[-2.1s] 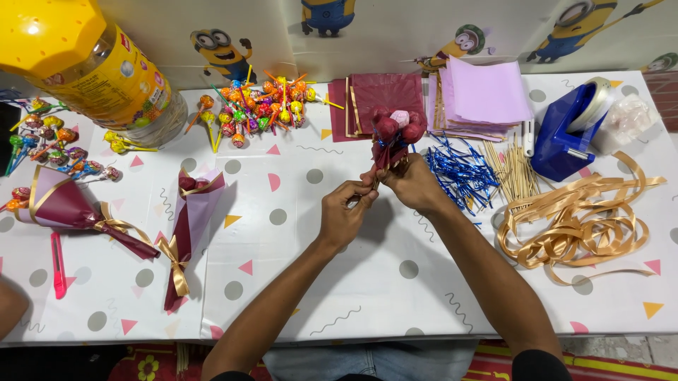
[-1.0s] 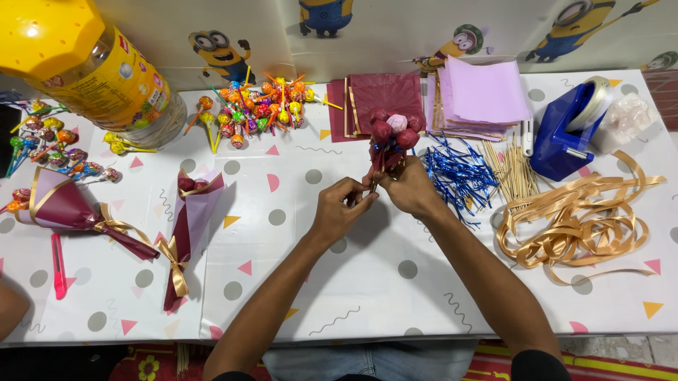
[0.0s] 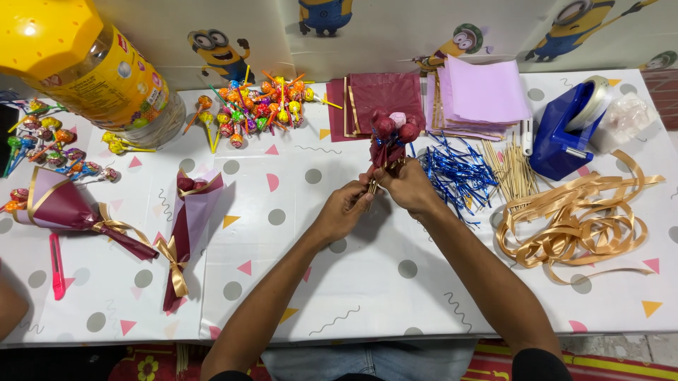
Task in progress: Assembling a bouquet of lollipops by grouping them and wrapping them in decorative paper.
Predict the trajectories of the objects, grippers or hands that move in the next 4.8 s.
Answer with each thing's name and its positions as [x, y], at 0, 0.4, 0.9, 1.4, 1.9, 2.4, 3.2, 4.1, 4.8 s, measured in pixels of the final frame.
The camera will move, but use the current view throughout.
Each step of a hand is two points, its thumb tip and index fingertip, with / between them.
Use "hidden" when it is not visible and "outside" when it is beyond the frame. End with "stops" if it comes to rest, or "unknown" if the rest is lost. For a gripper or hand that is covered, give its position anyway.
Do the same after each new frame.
bunch of maroon and pink paper-wrapped lollipops: [391, 141] [382, 145] [368, 162] [368, 175] [384, 156] [386, 165] [394, 176] [406, 180] [407, 178]
left hand: [375, 193]/[377, 201] [369, 194]/[383, 202] [356, 190]/[376, 203] [362, 192]/[360, 214] [363, 183]/[364, 210] [361, 189]/[364, 210] [368, 196]/[368, 215] [376, 201]/[375, 223] [374, 201]/[382, 212]
right hand: [370, 170]/[363, 177] [362, 172]/[366, 187] [364, 191]/[357, 191] [368, 194]/[369, 195] [361, 185]/[358, 191] [355, 192]/[356, 189] [413, 169]/[398, 142] [421, 155]/[402, 153] [421, 153]/[403, 151]

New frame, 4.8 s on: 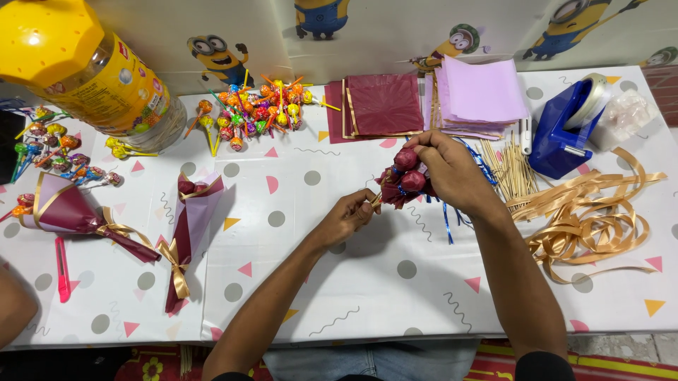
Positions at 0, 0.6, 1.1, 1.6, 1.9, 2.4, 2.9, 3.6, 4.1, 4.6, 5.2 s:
bunch of maroon and pink paper-wrapped lollipops: [404, 178] [403, 177] [401, 175] [391, 166] [390, 164] [369, 148] [381, 149] [385, 142] [386, 137] [384, 137] [375, 132]
left hand: [372, 201]/[380, 213] [372, 202]/[380, 211] [369, 198]/[376, 212] [363, 193]/[372, 207] [364, 195]/[374, 209] [352, 185]/[361, 198] [357, 186]/[365, 204] [366, 190]/[372, 211] [368, 196]/[373, 205] [366, 194]/[372, 206] [363, 189]/[363, 201]
right hand: [416, 153]/[398, 151] [417, 149]/[401, 151] [427, 132]/[403, 146] [399, 190]/[398, 123] [394, 180]/[398, 125] [345, 189]/[359, 189] [347, 187]/[351, 187] [360, 179]/[357, 183] [362, 174]/[361, 179] [365, 173]/[357, 175] [534, 129]/[527, 137]

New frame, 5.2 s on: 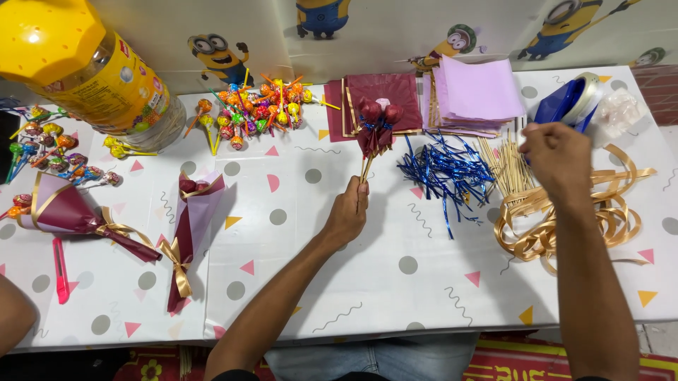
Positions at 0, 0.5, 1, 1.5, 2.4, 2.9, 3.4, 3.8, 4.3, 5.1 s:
bunch of maroon and pink paper-wrapped lollipops: [375, 129] [378, 131] [378, 130] [377, 129] [378, 130] [379, 130] [396, 138] [403, 142] [408, 146] [414, 148]
left hand: [364, 185]/[364, 198] [364, 187]/[365, 199] [365, 187]/[365, 199] [365, 187]/[365, 199] [366, 188]/[364, 199] [366, 188]/[365, 199] [370, 193]/[371, 201] [374, 195]/[373, 201] stops
right hand: [530, 125]/[523, 133] [574, 126]/[568, 142] [583, 130]/[581, 134] [578, 151]/[575, 154] [574, 171]/[567, 185] [565, 182]/[566, 186] [426, 197]/[421, 198] [383, 188]/[386, 197] [382, 187]/[388, 197] [394, 187]/[398, 190]

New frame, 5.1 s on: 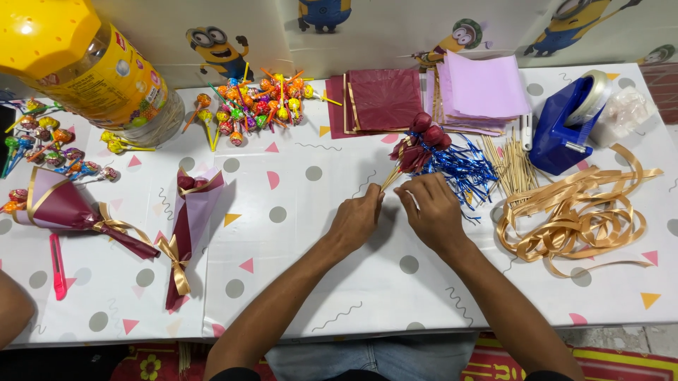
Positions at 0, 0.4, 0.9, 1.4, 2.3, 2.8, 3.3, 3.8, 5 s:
left hand: [381, 197]/[379, 200] [380, 201]/[379, 205] [379, 196]/[377, 202] [380, 195]/[379, 201] [381, 195]/[387, 212] [389, 205]/[390, 220] [382, 210]/[375, 222] [382, 219]/[370, 229] [383, 204]/[386, 207]
right hand: [398, 186]/[402, 188] [395, 185]/[388, 188] [397, 186]/[379, 179] [384, 188]/[389, 184] [386, 189]/[388, 188] [392, 204]/[385, 194] [390, 209]/[388, 202] [383, 211]/[389, 210] [375, 195]/[387, 199]

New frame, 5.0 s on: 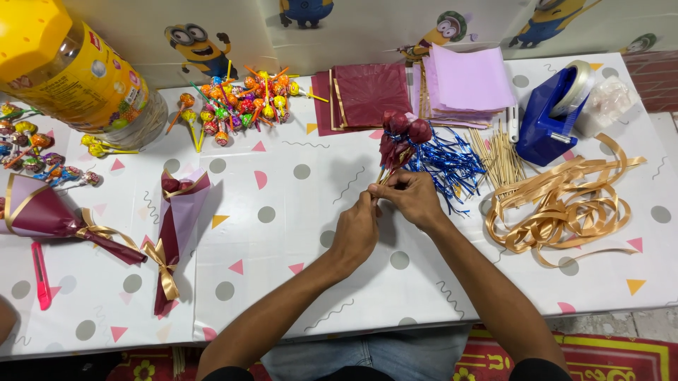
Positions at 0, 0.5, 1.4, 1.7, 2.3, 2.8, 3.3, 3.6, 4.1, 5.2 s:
bunch of maroon and pink paper-wrapped lollipops: [400, 143] [399, 150] [384, 144] [385, 145] [394, 150] [384, 141] [404, 145] [396, 143] [395, 144] [390, 167]
right hand: [362, 192]/[375, 196] [363, 195]/[376, 200] [371, 186]/[373, 191] [369, 191]/[371, 192] [372, 192]/[367, 196] [371, 186]/[364, 184] [367, 181]/[364, 199] [370, 186]/[368, 201] stops

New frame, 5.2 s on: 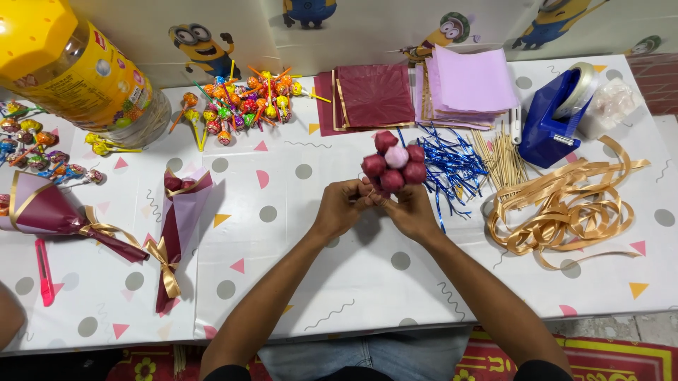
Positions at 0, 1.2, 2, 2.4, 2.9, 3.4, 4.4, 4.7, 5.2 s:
bunch of maroon and pink paper-wrapped lollipops: [392, 167] [404, 150] [408, 140] [414, 141] [420, 146] [426, 143] [423, 142] [420, 138] [419, 136]
left hand: [377, 199]/[373, 199] [384, 198]/[382, 198] [389, 206]/[384, 203] [385, 200]/[381, 195] [388, 202]/[384, 202] [383, 201]/[389, 215] [385, 206]/[381, 217] [384, 206]/[384, 223] [385, 199]/[389, 216]
right hand: [365, 196]/[374, 204] [374, 186]/[373, 188] [386, 183]/[376, 189] [383, 179]/[372, 184] [385, 181]/[380, 193] [392, 180]/[387, 196] [391, 182]/[387, 196] [393, 181]/[387, 195] [396, 177]/[390, 193]

